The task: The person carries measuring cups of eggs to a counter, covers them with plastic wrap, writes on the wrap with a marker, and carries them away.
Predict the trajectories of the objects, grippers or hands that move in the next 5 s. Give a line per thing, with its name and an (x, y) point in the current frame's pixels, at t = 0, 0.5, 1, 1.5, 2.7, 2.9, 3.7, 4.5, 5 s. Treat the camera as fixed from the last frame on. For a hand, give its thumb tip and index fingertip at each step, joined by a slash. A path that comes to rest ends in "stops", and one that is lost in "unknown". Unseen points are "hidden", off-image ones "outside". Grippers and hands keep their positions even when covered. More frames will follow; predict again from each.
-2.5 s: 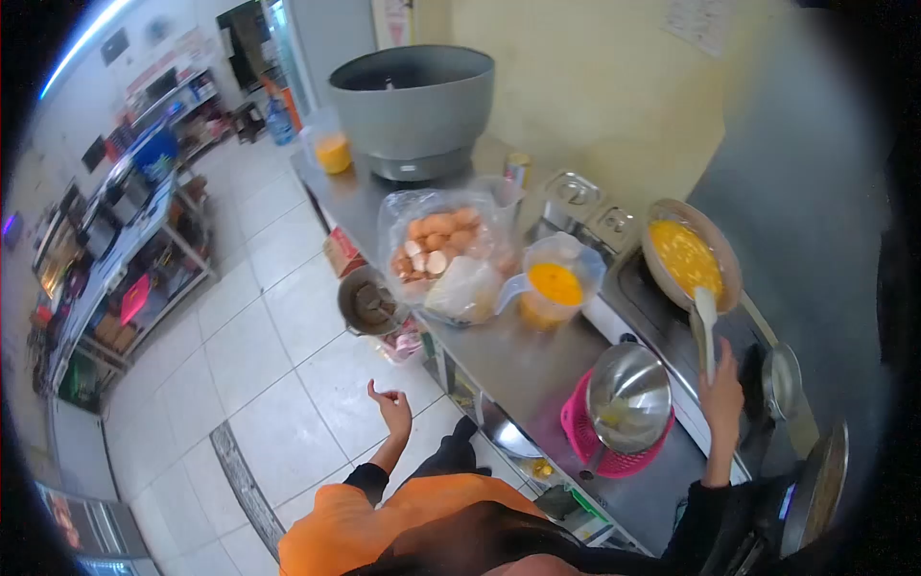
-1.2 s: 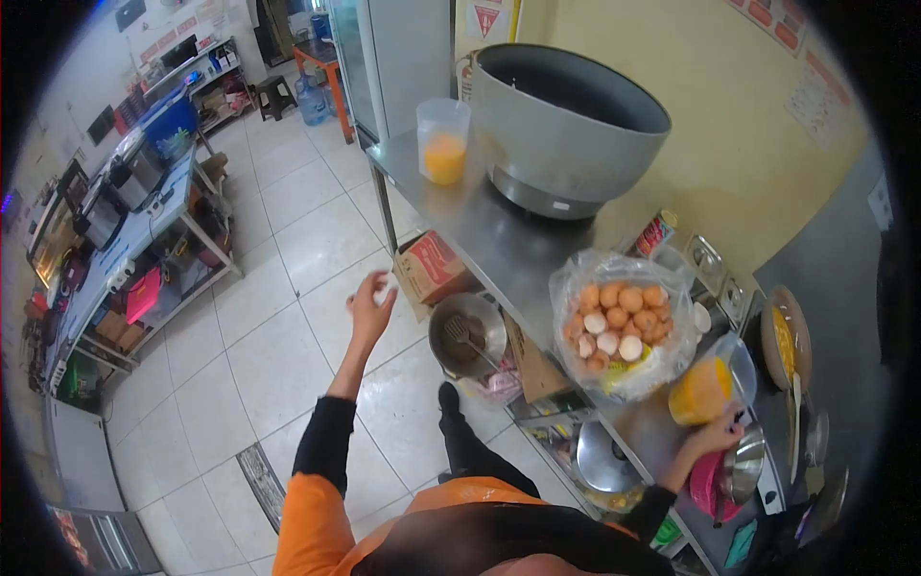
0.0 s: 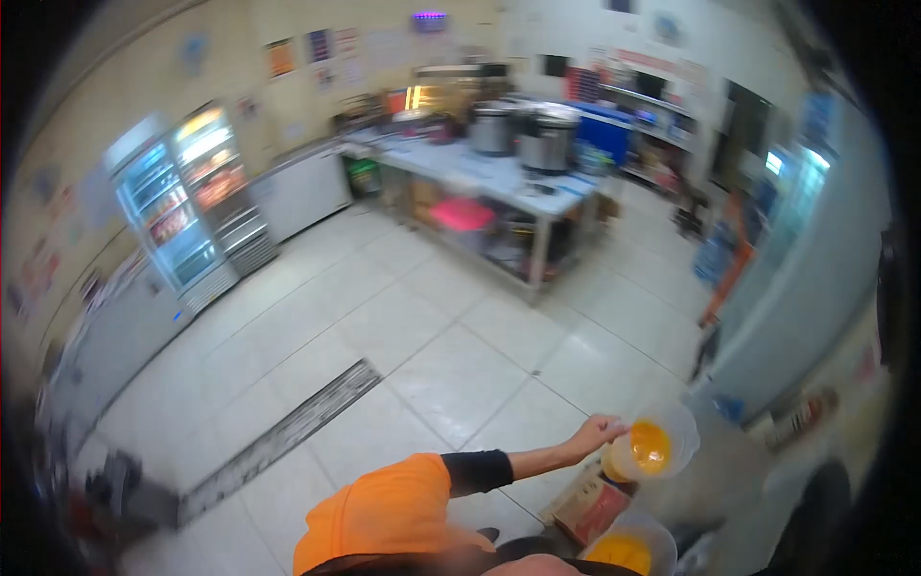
clear measuring jug of eggs: (627, 552) (365, 409) (187, 341) (115, 323) (83, 312) (77, 312) (83, 301) (88, 293) (88, 293)
clear measuring jug of eggs: (652, 445) (245, 418) (133, 451) (101, 437) (71, 351) (69, 344) (71, 317) (78, 304) (80, 305)
left hand: (626, 429)/(621, 438) (218, 426)/(221, 424) (118, 456)/(121, 460) (89, 436)/(92, 436) (65, 351)/(67, 351) (63, 344)/(64, 345) (64, 318)/(65, 320) (72, 306)/(73, 306) (73, 308)/(75, 308)
right hand: (678, 526)/(689, 524) (380, 378)/(412, 374) (189, 321)/(197, 318) (118, 306)/(119, 309) (83, 299)/(84, 300) (78, 301)/(79, 302) (82, 298)/(83, 299) (87, 304)/(87, 299) (94, 298)/(94, 294)

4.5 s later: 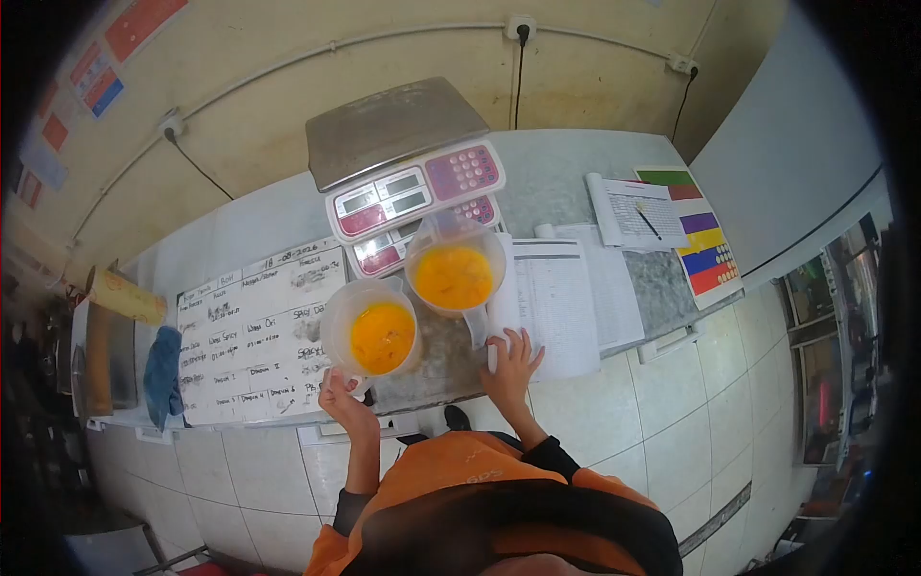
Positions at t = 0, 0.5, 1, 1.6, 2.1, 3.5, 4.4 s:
roll of plastic wrap: (128, 297) (128, 297) (128, 297) (132, 300) (159, 416) (389, 431) (372, 442)
small whiteboard with writing: (262, 340) (262, 340) (262, 340) (262, 340) (262, 340) (262, 340) (235, 330)
white pad of printed forms: (547, 307) (577, 275) (569, 269) (567, 278) stops
left hand: (334, 371)/(348, 369) (338, 370)/(350, 367) (126, 351)/(113, 347) (99, 295)/(90, 292) (78, 407)/(81, 389) (309, 452)/(319, 431) (281, 472)/(300, 481)
right hand: (491, 364)/(498, 343) (542, 338)/(542, 313) (534, 331)/(552, 313) (440, 400)/(457, 392) (435, 400)/(446, 392) (417, 433)/(411, 431) (292, 391)/(279, 385)

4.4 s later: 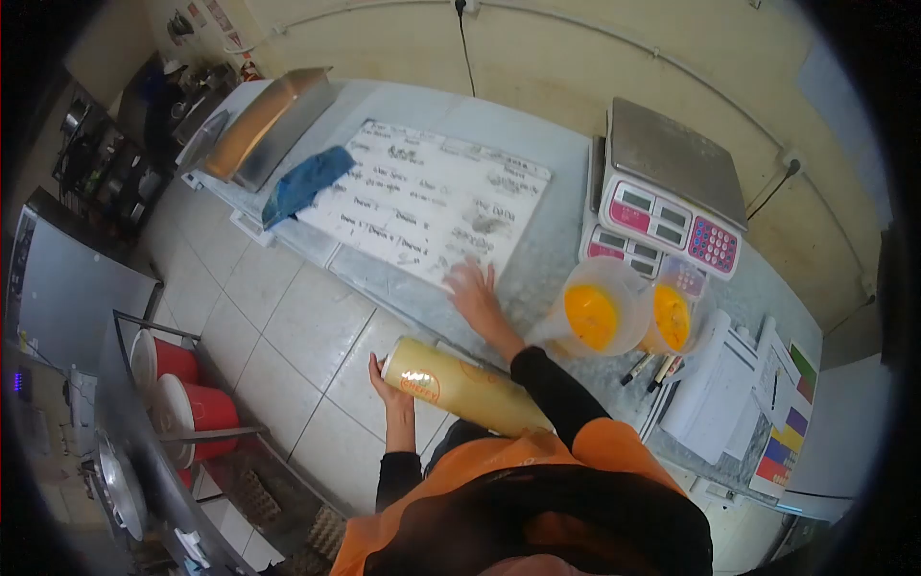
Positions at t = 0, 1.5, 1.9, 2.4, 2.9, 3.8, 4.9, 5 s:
clear measuring jug of eggs: (594, 311) (594, 311) (591, 311) (565, 300) stops
roll of plastic wrap: (465, 389) (504, 359) (496, 370) (494, 365) (508, 369) (523, 354) (531, 364) (531, 364)
left hand: (373, 353)/(385, 374) (452, 315)/(452, 310) (457, 324)/(457, 323) (448, 317)/(454, 326) (452, 319)/(459, 328) (452, 304)/(455, 317) (520, 265)/(528, 270) (499, 271)/(507, 275)
right hand: (453, 298)/(447, 283) (450, 345)/(448, 328) (580, 341)/(562, 301) (483, 349)/(485, 330) (504, 369)/(509, 358) (553, 405)/(559, 396) (613, 327)/(614, 320) (607, 349)/(609, 340)

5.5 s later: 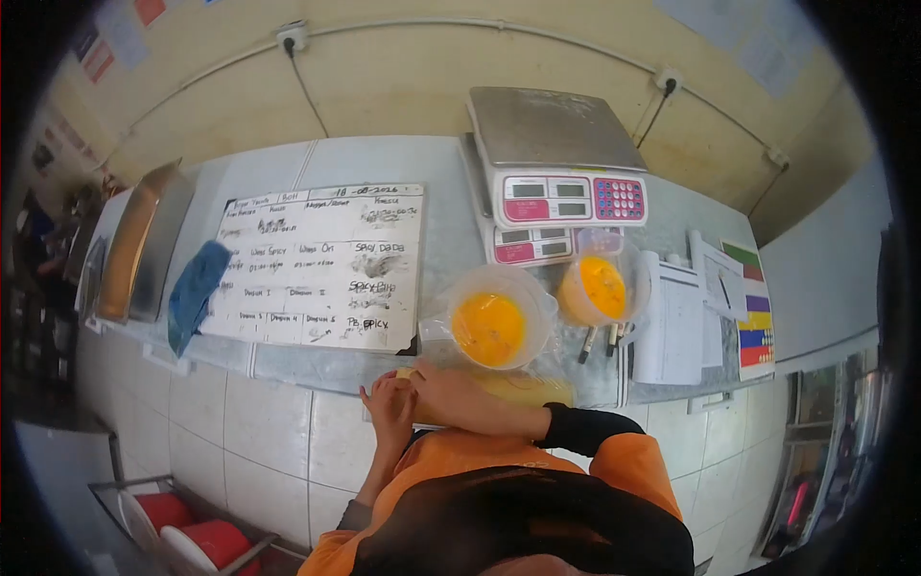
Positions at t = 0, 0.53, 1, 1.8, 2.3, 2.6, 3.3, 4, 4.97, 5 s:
roll of plastic wrap: (482, 399) (478, 398) (476, 412) (314, 528) (318, 375) (313, 371) (319, 375) stops
left hand: (416, 392)/(412, 384) (415, 372)/(411, 372) (392, 431)/(404, 445) (292, 561)/outside (314, 387)/(314, 422) (317, 387)/(315, 409) (405, 420)/(397, 417) (469, 371)/(468, 376) (456, 291)/(473, 265) (457, 295)/(471, 268)
right hand: (430, 395)/(417, 378) (423, 403)/(428, 404) (454, 404)/(465, 403) (512, 416)/(496, 393) (402, 336)/(402, 332) (429, 331)/(438, 328) (433, 329)/(435, 327) (437, 320)/(434, 322) (559, 301)/(545, 274) (562, 297)/(542, 269)

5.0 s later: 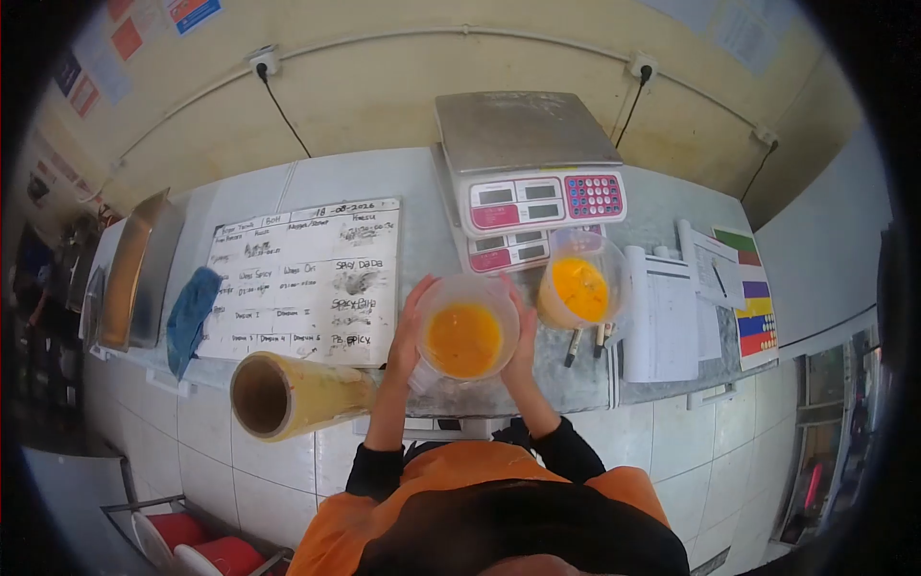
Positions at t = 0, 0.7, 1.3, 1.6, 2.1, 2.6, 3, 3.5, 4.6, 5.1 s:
clear measuring jug of eggs: (580, 287) (580, 287) (583, 284) (572, 294) (566, 309) (564, 309) (564, 309) (564, 309) (560, 331) (560, 332)
clear measuring jug of eggs: (465, 333) (447, 294) (439, 290) stops
roll of plastic wrap: (298, 396) (298, 396) (307, 393) (324, 418) (493, 412) (510, 404) (514, 407) (515, 400) (535, 399) (542, 402)
left hand: (417, 310)/(435, 281) (390, 303)/(406, 259) (266, 417)/(251, 402) (281, 458)/(287, 445) (391, 411)/(406, 404) (408, 396)/(427, 404) (497, 413)/(484, 402) (555, 416)/(556, 408) (564, 434)/(566, 423) (526, 411)/(525, 400)
right hand: (527, 304)/(508, 277) (495, 293)/(498, 260) (631, 320)/(617, 321) (619, 326)/(605, 339) (630, 329)/(621, 338) (595, 411)/(594, 399) (588, 412)/(589, 408) (578, 414)/(579, 409) (623, 348)/(623, 347) (593, 424)/(597, 418)

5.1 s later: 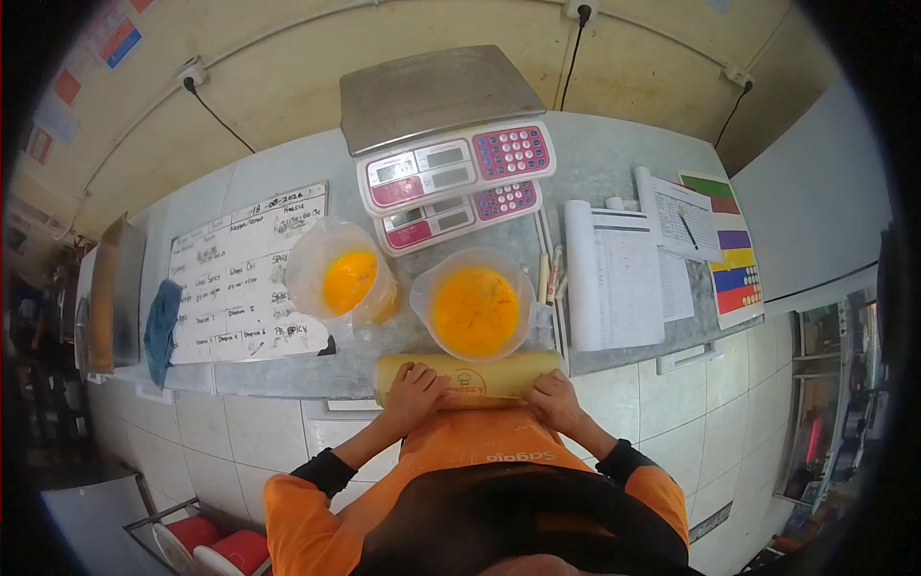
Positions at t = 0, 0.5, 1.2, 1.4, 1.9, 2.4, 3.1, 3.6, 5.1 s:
roll of plastic wrap: (469, 380) (468, 375) (475, 378) (481, 401) (478, 381) (478, 381) (464, 385) (458, 385) (364, 491)
left hand: (447, 392)/(443, 382) (429, 390)/(410, 381) (409, 369)/(385, 362) (450, 204)/(425, 198) (427, 265)/(420, 260) (440, 213)/(430, 214) (408, 363)/(388, 345) (397, 376)/(389, 361) (310, 547)/(329, 549)
right hand: (526, 403)/(528, 397) (528, 402)/(533, 395) (559, 406)/(577, 405) (578, 232)/(583, 232) (540, 273)/(537, 274) (441, 267)/(434, 263) (410, 290)/(413, 284) (405, 381)/(382, 362) (402, 369)/(404, 363)

